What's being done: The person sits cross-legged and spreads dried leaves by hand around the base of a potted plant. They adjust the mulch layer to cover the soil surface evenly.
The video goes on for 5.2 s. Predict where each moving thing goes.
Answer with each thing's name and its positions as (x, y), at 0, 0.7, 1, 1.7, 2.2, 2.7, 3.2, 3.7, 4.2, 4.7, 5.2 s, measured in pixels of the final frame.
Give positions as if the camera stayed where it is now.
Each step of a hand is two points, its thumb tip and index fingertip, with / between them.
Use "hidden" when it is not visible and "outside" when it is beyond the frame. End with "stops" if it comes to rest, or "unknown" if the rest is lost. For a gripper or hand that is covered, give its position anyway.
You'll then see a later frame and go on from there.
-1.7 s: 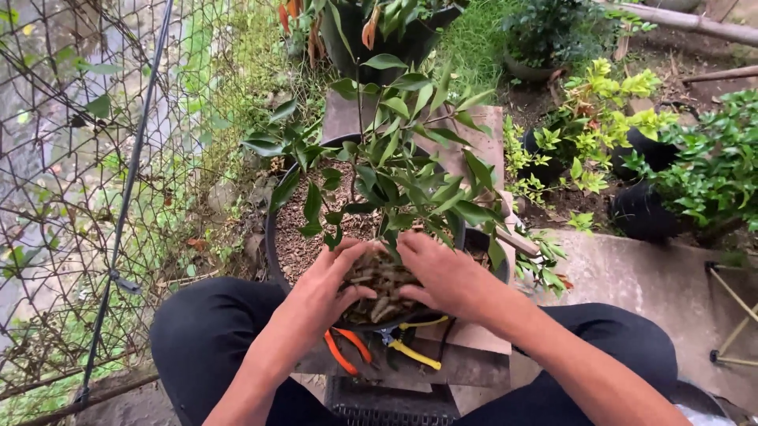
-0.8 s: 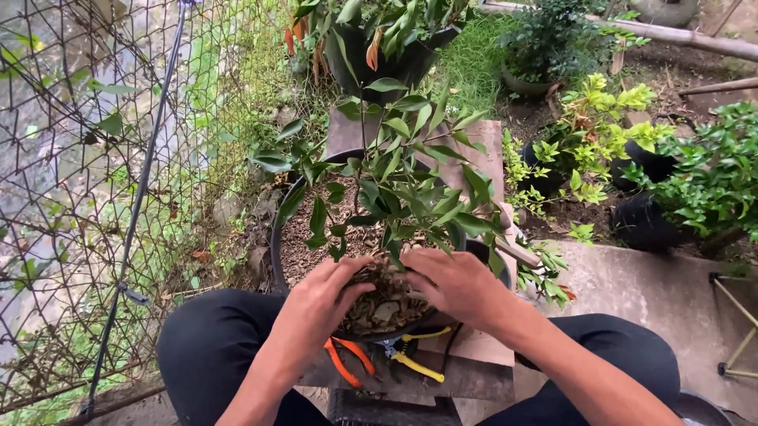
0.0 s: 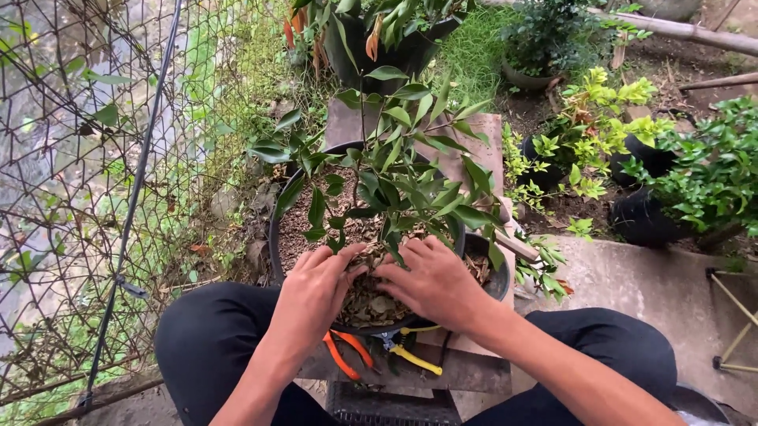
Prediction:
pile of dried leaves: (372, 291) (380, 293) (374, 296) (381, 292) (382, 289) (388, 288) (382, 295) (384, 291) (378, 289) (380, 283) (382, 283)
left hand: (358, 274)/(360, 242) (367, 280)/(368, 253) (365, 274)/(364, 253) (365, 301)/(357, 260) (356, 279)/(366, 251) (388, 299)/(375, 243) (370, 280)/(369, 259) (383, 290)/(379, 253) (363, 285)/(354, 255) (367, 314)/(342, 254) (358, 281)/(367, 248)
right hand: (383, 282)/(382, 267) (398, 275)/(406, 261) (375, 295)/(376, 254) (391, 278)/(410, 249) (412, 267)/(405, 251) (405, 280)/(408, 239) (403, 278)/(405, 265) (399, 296)/(390, 253) (399, 285)/(383, 251) (408, 313)/(409, 247) (408, 270)/(405, 254)

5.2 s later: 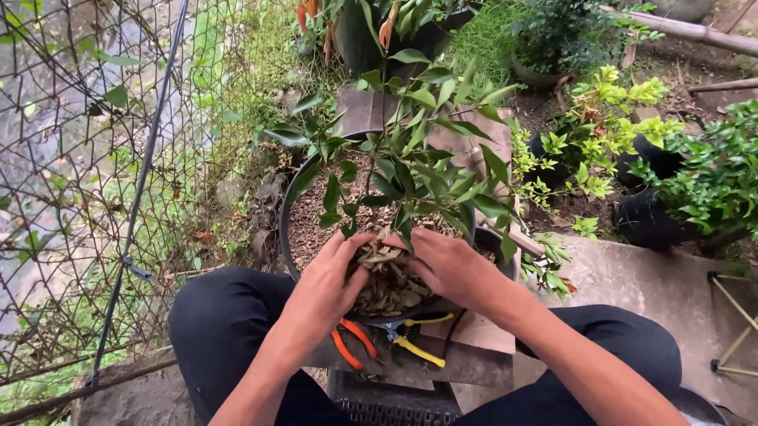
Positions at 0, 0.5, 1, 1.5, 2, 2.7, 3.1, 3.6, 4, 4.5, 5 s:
pile of dried leaves: (386, 275) (390, 274) (388, 275) (381, 276) (390, 274) (401, 270) (405, 271) (376, 272) (378, 278) (389, 275) (383, 283)
left hand: (362, 271)/(373, 239) (386, 303)/(380, 235) (362, 271)/(372, 239) (370, 261)/(363, 243) (372, 270)/(363, 246) (374, 277)/(369, 248) (391, 293)/(391, 263) (356, 304)/(329, 233) (350, 283)/(355, 247) (352, 308)/(372, 251) (367, 297)/(371, 247)
right hand: (412, 263)/(410, 246) (413, 284)/(395, 238) (412, 256)/(411, 239) (396, 273)/(399, 259) (420, 252)/(412, 244) (480, 250)/(479, 249) (469, 237)/(476, 234) (410, 262)/(410, 229) (396, 282)/(375, 243) (427, 267)/(418, 226) (414, 284)/(413, 257)

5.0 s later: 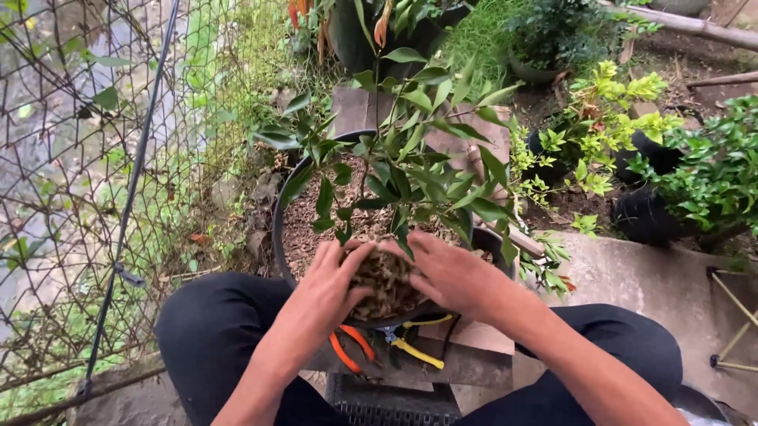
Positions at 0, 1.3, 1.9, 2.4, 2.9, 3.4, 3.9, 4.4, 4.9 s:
pile of dried leaves: (383, 278) (388, 271) (366, 276) (360, 296) (363, 290) (363, 283) (370, 277) (361, 282) (381, 277)
left hand: (367, 292)/(371, 242) (335, 284)/(367, 239) (330, 215)/(340, 210) (372, 214)/(370, 213) (366, 207)/(368, 204) (372, 196)/(371, 197) (335, 234)/(337, 235) (338, 255)/(346, 239) (372, 316)/(347, 249)
right hand: (415, 279)/(413, 252) (447, 256)/(418, 244) (445, 248)/(432, 256) (431, 256)/(388, 246) (421, 255)/(384, 236) (416, 244)/(371, 233) (406, 242)/(416, 252) (395, 308)/(371, 254) (431, 298)/(419, 243)

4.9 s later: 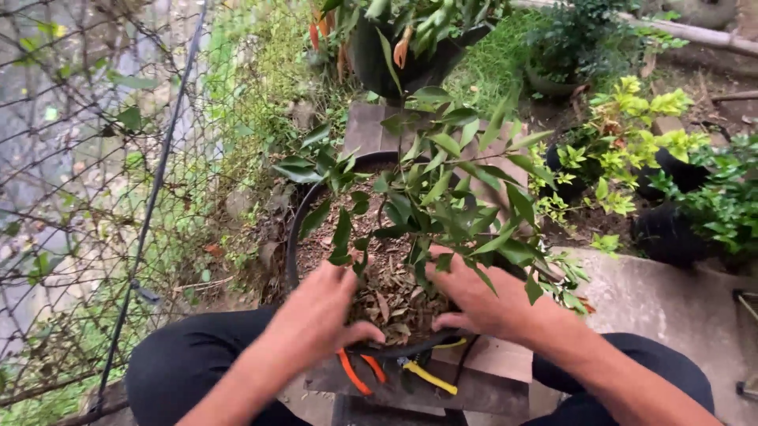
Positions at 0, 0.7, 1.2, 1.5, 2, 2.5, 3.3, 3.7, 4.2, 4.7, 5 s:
pile of dried leaves: (391, 302) (396, 301) (402, 302) (397, 299) (402, 300) (413, 296) (392, 289) (400, 302) (419, 301) (430, 296) (429, 291)
left hand: (382, 343)/(356, 273) (376, 326)/(359, 258) (379, 313)/(385, 257) (377, 290)/(377, 256) (383, 304)/(389, 255) (425, 326)/(401, 254) (383, 315)/(373, 247) (377, 286)/(387, 258) (413, 303)/(397, 268) (418, 315)/(418, 272) (416, 319)/(414, 279)
right hand: (442, 322)/(429, 267) (427, 304)/(440, 250) (424, 305)/(425, 272) (422, 292)/(425, 243) (428, 304)/(423, 270) (439, 309)/(434, 250) (419, 291)/(418, 262) (427, 275)/(433, 265) (428, 269)/(450, 268) (444, 271)/(451, 266) (462, 259)/(473, 271)

